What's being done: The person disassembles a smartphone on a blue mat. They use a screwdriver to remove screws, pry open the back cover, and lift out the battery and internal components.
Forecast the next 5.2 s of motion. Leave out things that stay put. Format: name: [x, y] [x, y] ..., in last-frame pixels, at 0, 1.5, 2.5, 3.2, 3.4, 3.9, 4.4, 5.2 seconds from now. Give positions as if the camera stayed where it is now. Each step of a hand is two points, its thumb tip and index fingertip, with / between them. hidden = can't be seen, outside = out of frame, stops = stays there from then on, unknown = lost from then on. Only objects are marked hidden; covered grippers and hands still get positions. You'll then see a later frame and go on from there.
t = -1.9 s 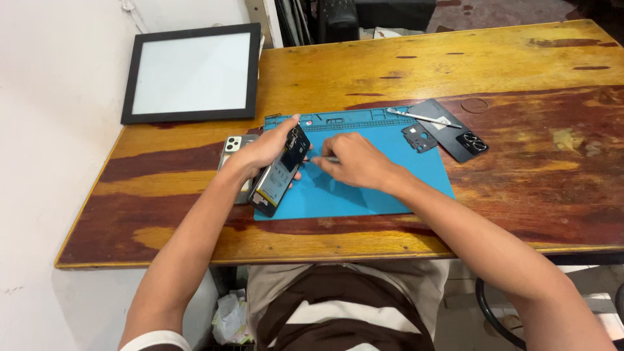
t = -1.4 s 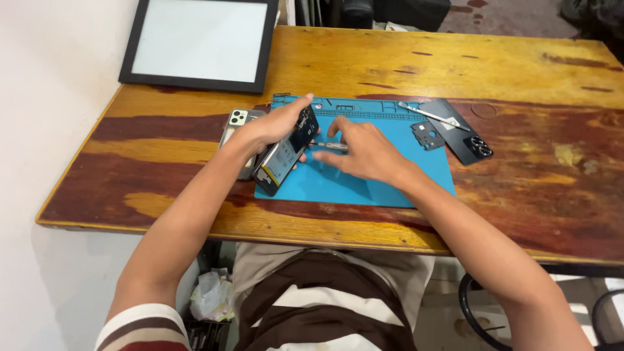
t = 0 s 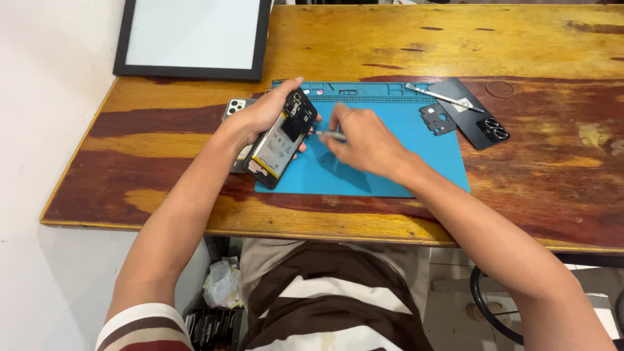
silver precision screwdriver: [335, 136] [342, 130] [338, 130] [335, 126] [323, 127] [319, 124] [327, 121] [345, 131]
right hand: [326, 137]/[340, 130] [330, 131]/[339, 131] [331, 141]/[341, 116] [323, 136]/[321, 125] [321, 136]/[315, 125] [321, 134]/[319, 122] [326, 131]/[326, 127] [345, 150]/[347, 146]

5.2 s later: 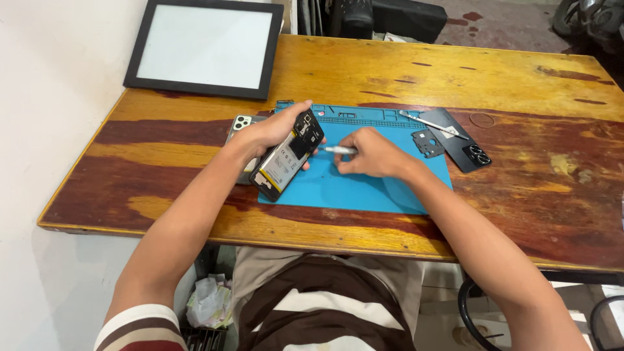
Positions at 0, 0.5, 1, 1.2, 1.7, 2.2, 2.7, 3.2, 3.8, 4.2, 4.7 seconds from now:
silver precision screwdriver: [342, 150] [344, 152] [326, 155] [337, 155] [334, 154] [355, 142] [347, 141] [346, 143] [352, 143] [343, 144] [351, 145]
right hand: [341, 168]/[342, 164] [335, 154]/[334, 151] [325, 149]/[344, 162] [326, 169]/[338, 141] [327, 157]/[338, 157] [343, 142]/[348, 138] [338, 137]/[348, 146] [339, 149]/[350, 133] [338, 143]/[351, 140] [338, 144]/[354, 147] [336, 149]/[353, 134]

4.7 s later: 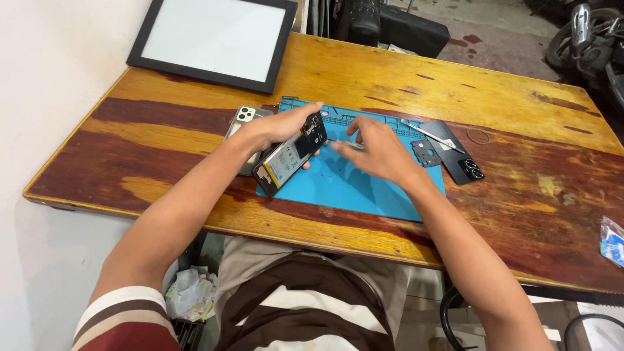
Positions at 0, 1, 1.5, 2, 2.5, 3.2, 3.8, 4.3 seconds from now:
silver precision screwdriver: [351, 145] [348, 135] [336, 136] [339, 135] [348, 145] [354, 140] [356, 131] [347, 133]
right hand: [336, 148]/[354, 135] [339, 146]/[337, 139] [333, 147]/[337, 141] [333, 151]/[337, 145] [346, 163]/[348, 158] [350, 142]/[347, 136] [347, 133]/[345, 123] [338, 130]/[341, 133]

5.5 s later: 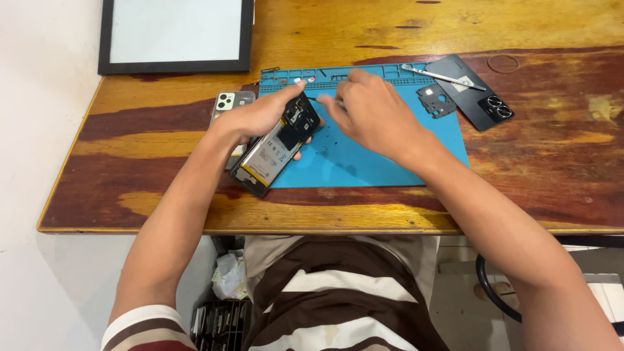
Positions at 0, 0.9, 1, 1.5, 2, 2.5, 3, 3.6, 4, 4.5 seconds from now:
opened black smartphone with exposed battery: [276, 145] [278, 145] [278, 144] [280, 143] [281, 148] [281, 146] [312, 119] [270, 128] [258, 121] [264, 124]
silver precision screwdriver: [334, 101] [329, 106] [334, 106] [330, 97] [317, 108] [324, 99] [348, 78] [339, 84] [338, 91] [324, 112]
left hand: [301, 80]/[316, 126] [303, 80]/[316, 123] [304, 79]/[316, 122] [305, 75]/[322, 125] [305, 76]/[317, 122] [305, 74]/[319, 127] [343, 143]/[305, 97] [334, 147]/[302, 90] [261, 40]/[307, 86] [268, 45]/[318, 91]
right hand: [320, 102]/[342, 102] [323, 120]/[340, 86] [318, 102]/[332, 91] [324, 106]/[321, 93] [322, 112]/[309, 95] [323, 105]/[318, 95] [334, 79]/[350, 100] [319, 111]/[348, 100] [329, 91]/[342, 94] [319, 120]/[320, 106]

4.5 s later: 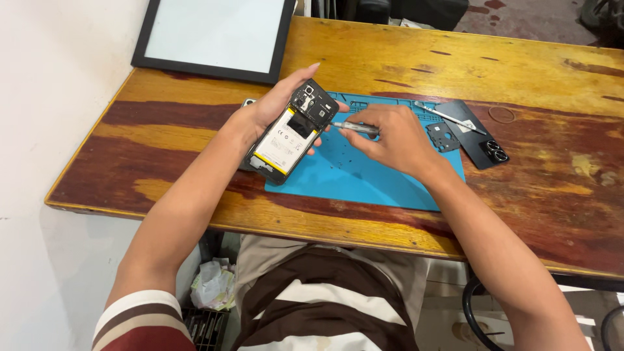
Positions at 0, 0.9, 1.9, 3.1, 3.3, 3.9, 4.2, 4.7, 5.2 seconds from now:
opened black smartphone with exposed battery: [293, 132] [296, 133] [297, 103] [321, 99] [315, 106] [299, 101] [300, 106] [320, 120] [323, 123]
silver precision screwdriver: [359, 128] [374, 126] [391, 128] [411, 123] stops
thin silver pry tool: [450, 118] [450, 118] [450, 118] [450, 118] [450, 118] [431, 108] [434, 90] [329, 97] [353, 96]
left hand: [314, 62]/[347, 110] [315, 65]/[352, 110] [277, 40]/[326, 48] [267, 49]/[328, 57] [287, 49]/[336, 66] [274, 51]/[309, 73] [274, 55]/[306, 78] [311, 72]/[318, 93] [318, 81]/[320, 95]
right hand: [347, 135]/[349, 124] [357, 129]/[372, 131] [384, 136]/[402, 128] [344, 127]/[336, 105] [333, 132]/[327, 116] [440, 113]/[441, 103] [438, 93]/[439, 87] [337, 113]/[331, 118] [341, 112]/[331, 113]

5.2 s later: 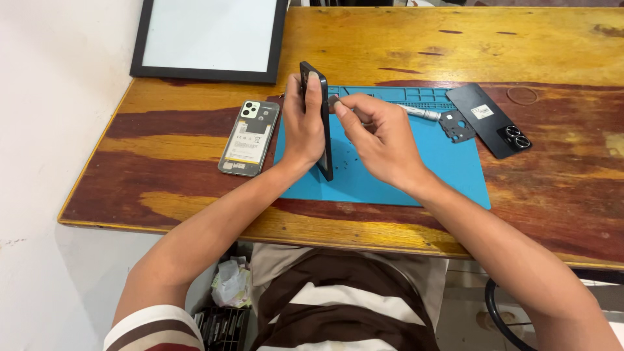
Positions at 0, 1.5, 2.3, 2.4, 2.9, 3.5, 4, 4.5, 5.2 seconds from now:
opened black smartphone with exposed battery: [323, 122] [324, 112] [313, 99] [313, 99] [324, 77] [315, 85] [317, 92] [315, 94] [320, 98]
silver precision screwdriver: [418, 112] [418, 112] [418, 112] [418, 112] [418, 112] [404, 101] [423, 109] stops
thin silver pry tool: [333, 103] [330, 93] [399, 158] [399, 158] hidden hidden [449, 139] stops
left hand: [312, 78]/[318, 92] [310, 66]/[330, 86] [292, 54]/[312, 90] [291, 54]/[315, 85] [317, 64]/[340, 62] [297, 57]/[326, 69] [315, 61]/[303, 73] [319, 67]/[309, 77] [330, 76]/[320, 77]
right hand: [339, 110]/[329, 112] [327, 191]/[343, 72] [311, 166]/[321, 112] [311, 166]/[323, 112] [337, 142]/[356, 94] [399, 113]/[410, 93] [351, 144]/[344, 120] [356, 137]/[348, 119] [354, 147]/[341, 117]

